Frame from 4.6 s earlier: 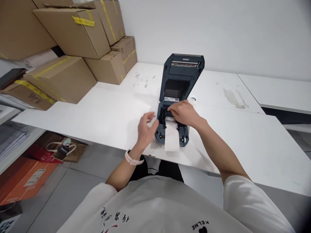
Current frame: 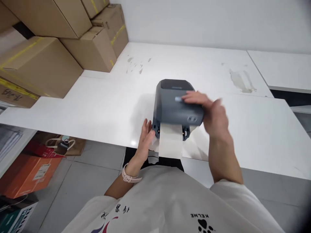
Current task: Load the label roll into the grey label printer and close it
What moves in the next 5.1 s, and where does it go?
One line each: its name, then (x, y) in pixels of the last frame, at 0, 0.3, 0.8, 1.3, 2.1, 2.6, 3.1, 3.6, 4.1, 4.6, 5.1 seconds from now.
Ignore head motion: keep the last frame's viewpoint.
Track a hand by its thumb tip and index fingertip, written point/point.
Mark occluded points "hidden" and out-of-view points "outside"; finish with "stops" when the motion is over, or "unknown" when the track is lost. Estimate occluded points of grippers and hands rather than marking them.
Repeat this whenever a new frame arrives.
grey label printer with hinged lid: (175, 107) (173, 109) (173, 108) (173, 111) (173, 112) (175, 111) (174, 87) stops
large white label roll: (170, 107) (170, 107) (170, 107) (170, 107) (170, 107) (170, 107) (170, 107) (169, 106) (201, 97) (199, 87) (198, 88)
left hand: (153, 129)/(146, 117) (160, 119)/(150, 106) (163, 123)/(155, 109) (171, 147)/(163, 158) (165, 137)/(152, 118) (157, 130)/(155, 115) (162, 111)/(158, 95) stops
right hand: (216, 98)/(184, 101) (188, 125)/(185, 108) (188, 129)/(185, 113) (187, 128)/(179, 118) (177, 134)/(182, 120) (193, 139)/(204, 117) (204, 45)/outside (164, 112)/(162, 100) (196, 111)/(189, 85) (193, 93)/(199, 80) (204, 117)/(202, 108)

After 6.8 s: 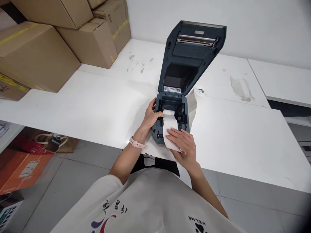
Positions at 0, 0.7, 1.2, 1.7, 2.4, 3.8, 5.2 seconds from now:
grey label printer with hinged lid: (176, 91) (176, 91) (178, 94) (174, 116) (175, 116) (177, 97) (176, 92)
small narrow label roll: (169, 115) (170, 116) (170, 116) (170, 116) (170, 116) (170, 116) (203, 118)
left hand: (163, 114)/(158, 97) (168, 122)/(155, 105) (163, 137)/(149, 117) (164, 127)/(155, 112) (168, 147)/(164, 161) (164, 114)/(159, 95) (160, 114)/(154, 94)
right hand: (169, 143)/(166, 137) (182, 161)/(174, 135) (283, 12)/(219, 25) (185, 131)/(178, 124) (186, 133)/(178, 126) (197, 79)/(229, 45) (205, 117)/(204, 110)

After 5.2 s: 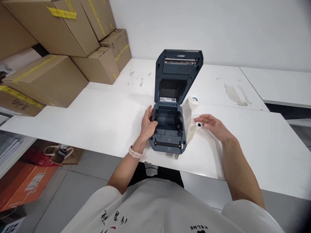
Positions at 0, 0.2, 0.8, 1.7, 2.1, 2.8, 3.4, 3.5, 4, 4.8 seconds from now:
grey label printer with hinged lid: (171, 102) (170, 102) (169, 102) (170, 101) (169, 100) (169, 102) (169, 125) (169, 124) (168, 123) (169, 128)
large white label roll: (194, 102) (194, 102) (189, 108) (167, 119) stops
left hand: (157, 123)/(151, 105) (157, 123)/(151, 105) (157, 124)/(150, 105) (157, 123)/(151, 106) (158, 122)/(154, 107) (164, 141)/(150, 124) (147, 135)/(144, 123) (154, 133)/(147, 121) (159, 134)/(150, 120) (169, 165)/(163, 172)
right hand: (200, 123)/(199, 117) (197, 113)/(201, 98) (183, 114)/(186, 81) (164, 142)/(158, 131) (163, 146)/(157, 136) (208, 73)/(205, 61) (181, 135)/(172, 125) (182, 135)/(173, 125) (181, 138)/(172, 129) (182, 140)/(171, 135)

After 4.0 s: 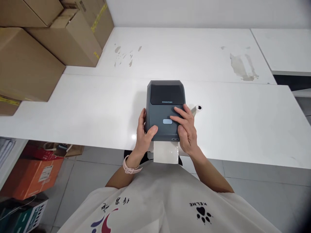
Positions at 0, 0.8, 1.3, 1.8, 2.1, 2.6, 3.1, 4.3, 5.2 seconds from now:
grey label printer with hinged lid: (165, 111) (166, 117) (166, 118) (166, 118) (168, 116) (166, 88) (167, 83) stops
small narrow label roll: (199, 108) (199, 108) (199, 108) (199, 108) (199, 108) (199, 108) (199, 108) (199, 108) (161, 108)
large white label roll: (164, 105) (164, 105) (164, 105) (164, 105) (164, 105) (164, 105) (163, 104) (197, 87) (197, 87)
left hand: (156, 124)/(145, 108) (169, 156)/(163, 162) (154, 141)/(145, 124) (149, 139)/(144, 121) (144, 137)/(143, 117) (150, 113)/(147, 101) (149, 112)/(150, 103) stops
right hand: (181, 126)/(170, 118) (182, 129)/(169, 124) (167, 133)/(167, 124) (182, 140)/(191, 122) (192, 138)/(194, 120) (191, 56)/(221, 8) (160, 112)/(154, 100) (199, 93)/(210, 75) (159, 110)/(155, 104)

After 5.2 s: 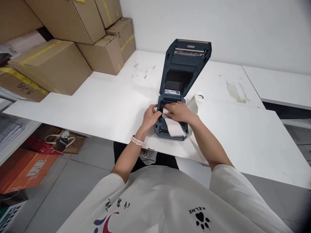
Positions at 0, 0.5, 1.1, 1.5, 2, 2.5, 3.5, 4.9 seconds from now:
grey label printer with hinged lid: (175, 93) (175, 93) (176, 93) (174, 93) (176, 94) (174, 113) (172, 113) (176, 92)
left hand: (159, 113)/(159, 106) (163, 112)/(159, 104) (165, 111)/(159, 105) (169, 128)/(156, 114) (168, 135)/(156, 115) (167, 121)/(157, 110) (170, 141)/(165, 152) (166, 113)/(160, 96)
right hand: (167, 112)/(163, 108) (170, 130)/(164, 125) (174, 133)/(168, 130) (176, 131)/(173, 130) (229, 52)/(203, 50) (183, 125)/(194, 112) (178, 120)/(191, 103) (176, 98)/(171, 98)

